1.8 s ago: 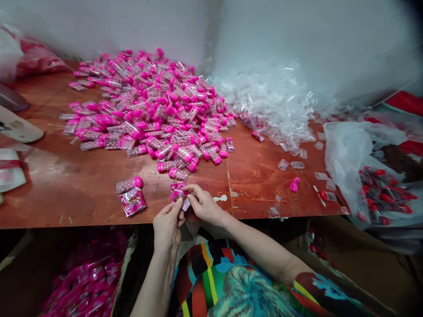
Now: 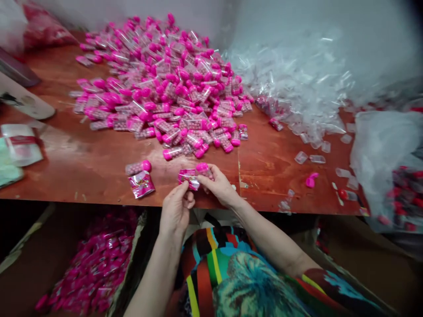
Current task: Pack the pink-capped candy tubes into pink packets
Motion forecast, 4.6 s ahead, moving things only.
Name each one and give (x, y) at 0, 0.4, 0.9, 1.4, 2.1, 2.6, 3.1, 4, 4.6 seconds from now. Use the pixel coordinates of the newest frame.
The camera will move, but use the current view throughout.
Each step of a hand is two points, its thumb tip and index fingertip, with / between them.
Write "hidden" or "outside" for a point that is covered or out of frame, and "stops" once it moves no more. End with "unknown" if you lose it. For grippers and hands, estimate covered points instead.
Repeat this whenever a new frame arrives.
pink printed packet: (191, 180) (190, 179) (195, 179) (196, 181) (200, 180) (233, 165) stops
pink-capped candy tube: (204, 171) (205, 184) (202, 189) (203, 191) (205, 187) hidden hidden hidden hidden
left hand: (193, 183)/(189, 187) (186, 179)/(184, 184) (192, 180)/(192, 189) (200, 182)/(200, 195) (205, 184)/(205, 198) (186, 186)/(189, 184) (194, 183)/(193, 186) (194, 172)/(190, 180) (199, 175)/(196, 182)
right hand: (198, 177)/(201, 170) (204, 185)/(200, 181) (201, 188)/(199, 176) (205, 187)/(198, 178) (206, 186)/(201, 178) (206, 180)/(205, 166) (196, 184)/(191, 179) (192, 145)/(186, 147) (200, 174)/(206, 170)

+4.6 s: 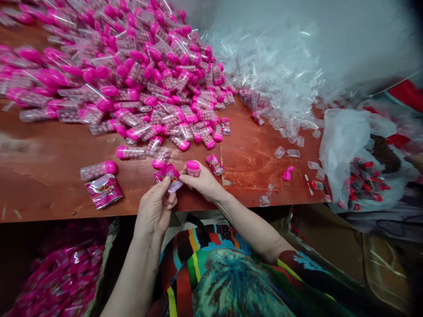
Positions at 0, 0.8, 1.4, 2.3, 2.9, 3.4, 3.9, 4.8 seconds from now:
pink printed packet: (171, 177) (173, 179) (174, 178) (173, 180) (174, 183) (173, 182) (179, 183) (237, 156)
pink-capped candy tube: (193, 169) (191, 185) (190, 187) (186, 185) (188, 188) (186, 191) (190, 191) hidden
left hand: (175, 178)/(172, 185) (174, 172)/(172, 185) (187, 180)/(186, 189) (186, 180)/(185, 198) (188, 184)/(189, 194) (185, 183)/(186, 191) (192, 187)/(191, 197) (174, 188)/(176, 174)
right hand: (177, 176)/(184, 171) (185, 192)/(187, 175) (185, 194)/(184, 177) (186, 186)/(183, 177) (184, 190)/(179, 182) (186, 199)/(186, 179) (186, 195)/(185, 178) (178, 168)/(170, 157)

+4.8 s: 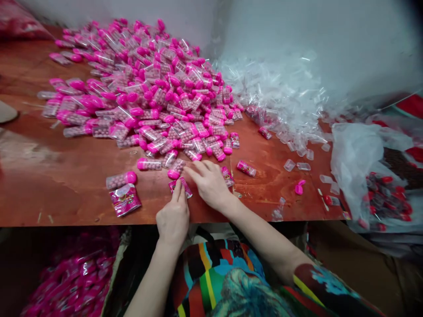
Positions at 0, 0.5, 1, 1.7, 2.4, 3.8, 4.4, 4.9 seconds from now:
pink printed packet: (180, 187) (180, 188) (192, 192) (189, 196) (189, 196) (194, 193) (202, 200) (240, 178)
pink-capped candy tube: (176, 169) (200, 170) (211, 186) (210, 183) (215, 199) (207, 203) (210, 206) hidden
left hand: (189, 198)/(191, 185) (182, 198)/(186, 187) (192, 200)/(184, 192) (198, 200)/(186, 214) (192, 196)/(184, 209) (205, 196)/(199, 212) (209, 200)/(206, 213) (203, 200)/(205, 202)
right hand: (194, 178)/(186, 168) (193, 173)/(194, 169) (198, 191)/(204, 183) (205, 183)/(204, 178) (209, 197)/(210, 194) (204, 214)/(206, 190) (213, 205)/(206, 192) (235, 188)/(242, 171)

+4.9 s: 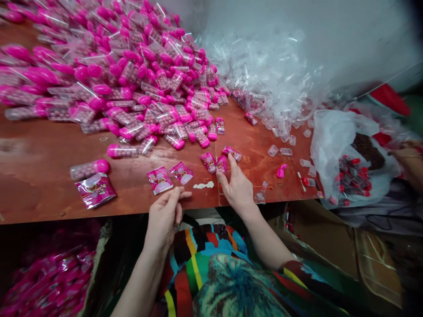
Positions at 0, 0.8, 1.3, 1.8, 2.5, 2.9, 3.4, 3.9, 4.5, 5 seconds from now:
pink printed packet: (181, 173) (175, 174) (166, 171) (156, 179) (158, 181) (162, 183) (167, 183) (170, 187) (181, 190) (235, 162)
pink-capped candy tube: hidden hidden hidden (174, 148) (179, 161) (184, 185) (185, 194) (186, 196) (190, 195) hidden
left hand: (183, 187)/(186, 189) (179, 181)/(176, 186) (173, 174)/(170, 188) (155, 178)/(149, 192) (158, 183)/(146, 195) (163, 184)/(156, 197) (172, 186)/(173, 194) (186, 191)/(183, 202) (193, 197)/(191, 206) (172, 192)/(175, 197)
right hand: (217, 173)/(224, 157) (180, 178)/(182, 169) (175, 174)/(167, 169) (172, 141)/(167, 141) (183, 167)/(179, 160) (181, 192)/(182, 196) (182, 204)/(181, 181) (182, 207)/(182, 183) (190, 202)/(186, 189) (220, 177)/(229, 159)

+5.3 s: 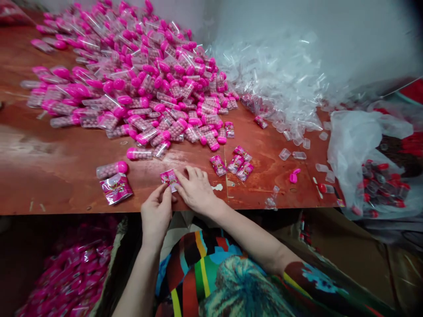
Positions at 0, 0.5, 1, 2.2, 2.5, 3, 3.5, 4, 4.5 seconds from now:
pink printed packet: (170, 180) (172, 182) (186, 181) (180, 180) (183, 179) (179, 180) (180, 182) (193, 187) (195, 191)
left hand: (173, 187)/(172, 184) (177, 186)/(175, 189) (194, 182)/(187, 192) (180, 180)/(179, 193) (187, 182)/(187, 190) (192, 184)/(189, 196) (190, 186)/(192, 197) (206, 198)/(206, 207) (199, 192)/(199, 205)
right hand: (179, 186)/(176, 172) (178, 188)/(174, 175) (191, 182)/(183, 175) (196, 187)/(194, 175) (195, 192)/(191, 178) (197, 193)/(194, 181) (196, 195)/(192, 183) (203, 192)/(198, 183) (203, 203)/(197, 187)

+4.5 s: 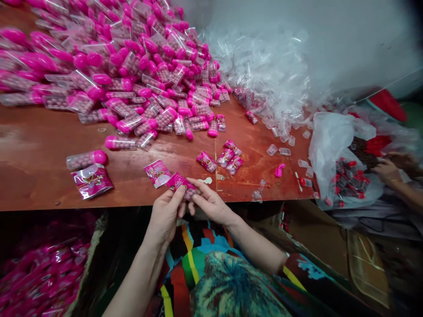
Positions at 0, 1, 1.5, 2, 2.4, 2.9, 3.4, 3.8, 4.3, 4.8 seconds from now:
pink printed packet: (182, 185) (217, 173) stops
pink printed packet: (158, 173) (154, 170) (161, 172) (185, 159) (184, 156) (177, 155) (173, 164) (175, 169) (174, 169) (175, 173)
pink-capped candy tube: (213, 128) (213, 128) (213, 128) (213, 128) (212, 126) (203, 161) (189, 179) stops
left hand: (187, 185)/(187, 199) (165, 193)/(166, 187) (165, 177)/(163, 188) (191, 163)/(185, 173) (186, 159)/(172, 170) (179, 158)/(168, 168) (181, 165)/(177, 181) (190, 172)/(182, 193) (185, 172)/(179, 189) (187, 177)/(187, 192)
right hand: (191, 197)/(185, 180) (160, 178)/(154, 167) (169, 177)/(167, 161) (188, 162)/(180, 155) (216, 130)/(208, 125) (202, 157)/(197, 158) (188, 174)/(187, 164) (184, 180)/(182, 164) (181, 189)/(183, 164) (183, 188)/(182, 168)

